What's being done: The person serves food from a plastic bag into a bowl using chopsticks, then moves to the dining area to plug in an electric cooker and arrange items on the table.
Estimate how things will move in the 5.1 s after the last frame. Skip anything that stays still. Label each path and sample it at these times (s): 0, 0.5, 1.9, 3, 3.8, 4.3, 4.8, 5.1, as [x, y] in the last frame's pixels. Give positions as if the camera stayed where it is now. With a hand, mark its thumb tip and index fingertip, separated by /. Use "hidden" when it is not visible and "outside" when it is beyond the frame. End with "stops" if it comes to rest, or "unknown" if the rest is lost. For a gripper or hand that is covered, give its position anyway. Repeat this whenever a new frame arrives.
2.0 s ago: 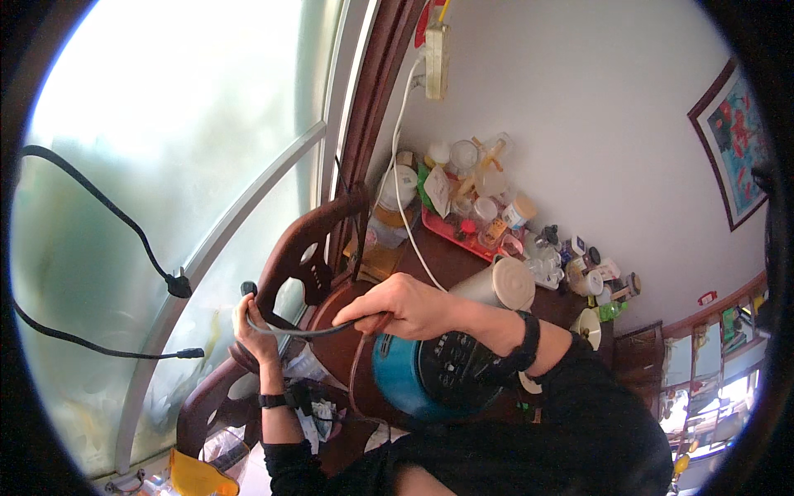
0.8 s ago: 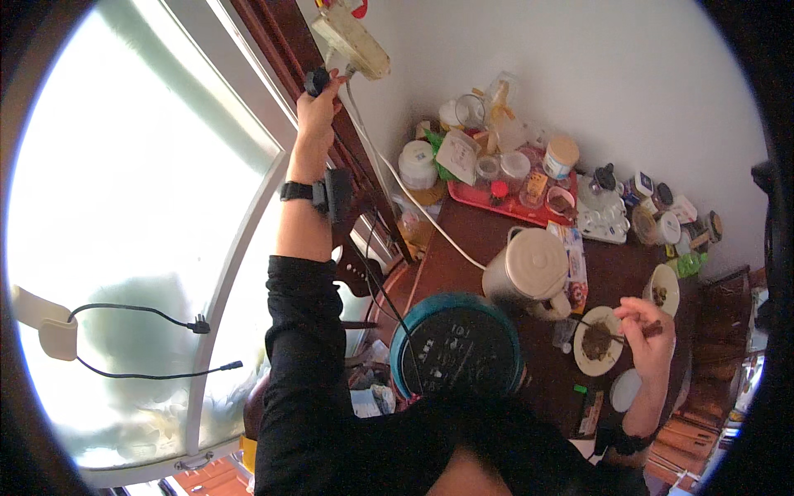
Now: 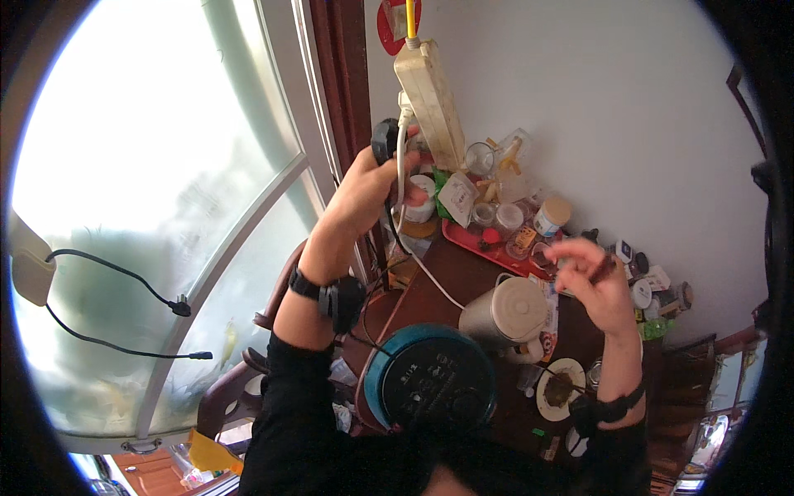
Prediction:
black power plug with cord: [386, 138] [401, 172] [362, 209] [419, 244] [387, 74] [426, 67] [417, 72] [412, 76]
white power strip with yellow cable: [431, 103] [475, 106] [486, 105] [503, 106] [479, 91] [468, 91] [458, 115] [452, 138]
pair of dark red wooden chopsticks: [603, 269] [493, 189] [488, 175] [510, 164] [495, 167] [491, 157] [490, 148] [485, 155]
white kettle plug with cord: [404, 105] [404, 105] [404, 105] [404, 105] [404, 105] [404, 105] [404, 144] [404, 131]
left hand: [415, 153]/[413, 132] [426, 193]/[419, 194] [380, 223]/[384, 232] [430, 259]/[441, 244] [416, 90]/[417, 102] [454, 129]/[429, 103] [446, 119]/[434, 105] [440, 116]/[426, 108]
right hand: [563, 273]/[556, 248] [456, 163]/[451, 116] [471, 127]/[457, 85] [487, 126]/[481, 109] [458, 144]/[454, 108] [445, 147]/[448, 102] [444, 132]/[444, 103] [444, 137]/[437, 112]

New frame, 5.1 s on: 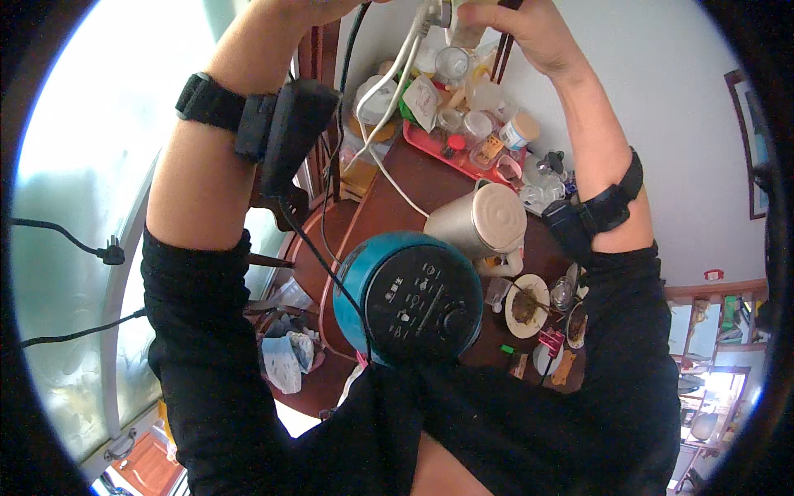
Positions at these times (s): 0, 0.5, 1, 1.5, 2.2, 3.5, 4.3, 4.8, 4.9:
black power plug with cord: outside outside outside [406, 0] outside outside outside stops
white power strip with yellow cable: [469, 19] outside outside outside outside outside outside outside outside
pair of dark red wooden chopsticks: [505, 43] [511, 34] [524, 64] [514, 56] [498, 59] [497, 63] hidden hidden hidden
white kettle plug with cord: outside outside [283, 97] hidden hidden hidden hidden hidden hidden
left hand: outside outside outside/[318, 32] [427, 26]/[372, 20] outside outside outside outside outside
right hand: [461, 15]/outside [467, 24]/outside [505, 32]/outside [490, 29]/outside [478, 23]/outside [479, 22]/outside [391, 14]/outside [367, 1]/outside [365, 6]/outside

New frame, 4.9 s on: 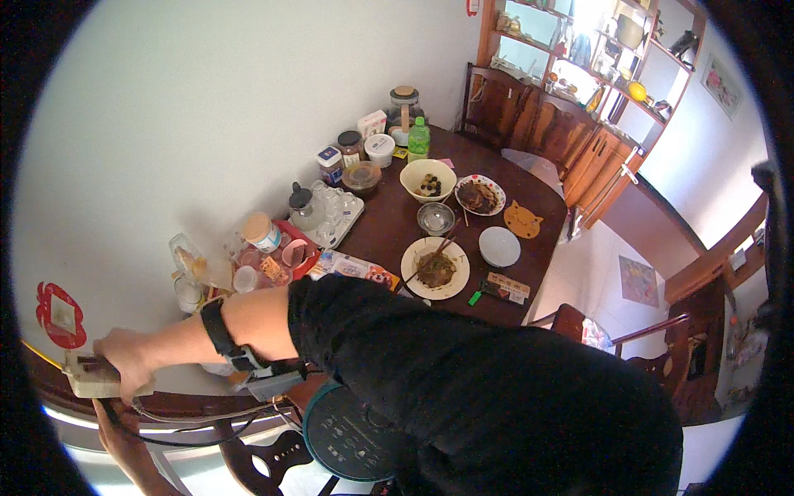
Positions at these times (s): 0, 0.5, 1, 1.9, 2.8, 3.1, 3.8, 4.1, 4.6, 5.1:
black power plug with cord: [107, 404] [107, 402] [108, 399] [104, 334] hidden hidden hidden hidden hidden hidden
white power strip with yellow cable: [103, 376] [98, 391] [97, 371] [109, 342] hidden hidden hidden hidden hidden hidden
pair of dark red wooden chopsticks: hidden hidden hidden [132, 321] [295, 302] [437, 305] [431, 337] [429, 350] [425, 368] [444, 360]
left hand: [90, 397]/[103, 385] [106, 385]/[114, 400] [118, 375]/[101, 379] [207, 389]/[197, 373] [318, 492]/[308, 481] outside outside outside outside outside
right hand: [131, 403]/[107, 363] [142, 417]/[110, 389] [137, 385]/[101, 350] [105, 343]/[109, 326] [232, 311]/[222, 301] [410, 323]/[400, 321] [410, 390]/[392, 371] [407, 390]/[397, 372] [396, 384]/[402, 379] [402, 368]/[407, 369]

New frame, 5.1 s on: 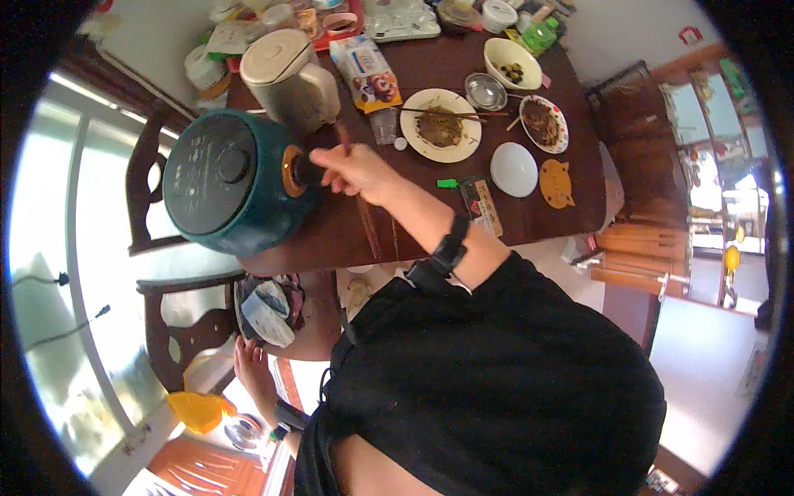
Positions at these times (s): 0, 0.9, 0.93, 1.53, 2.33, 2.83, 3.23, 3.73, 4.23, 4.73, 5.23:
pair of dark red wooden chopsticks: [359, 192] [365, 235] [360, 246] [287, 403] [253, 465] [200, 455] [176, 471] [155, 471] [158, 477] [137, 466] [145, 478]
left hand: [237, 345]/[240, 335] [332, 322]/[324, 310] [332, 321]/[324, 309] [339, 449]/[336, 439] [333, 482]/[329, 480] [256, 474]/[256, 468] [185, 480]/[181, 471] [156, 483]/[158, 478] [159, 484]/[163, 481] [158, 481]/[162, 480] [167, 483]/[172, 484]
right hand: [313, 157]/[321, 168] [341, 187]/[330, 201] [334, 199]/[326, 216] [278, 411]/[294, 407] [244, 468]/[249, 463] [190, 454]/[198, 452] [160, 462]/[169, 465] [140, 448]/[144, 450] [146, 462]/[149, 461] [138, 463]/[140, 464] [144, 471]/[146, 472]

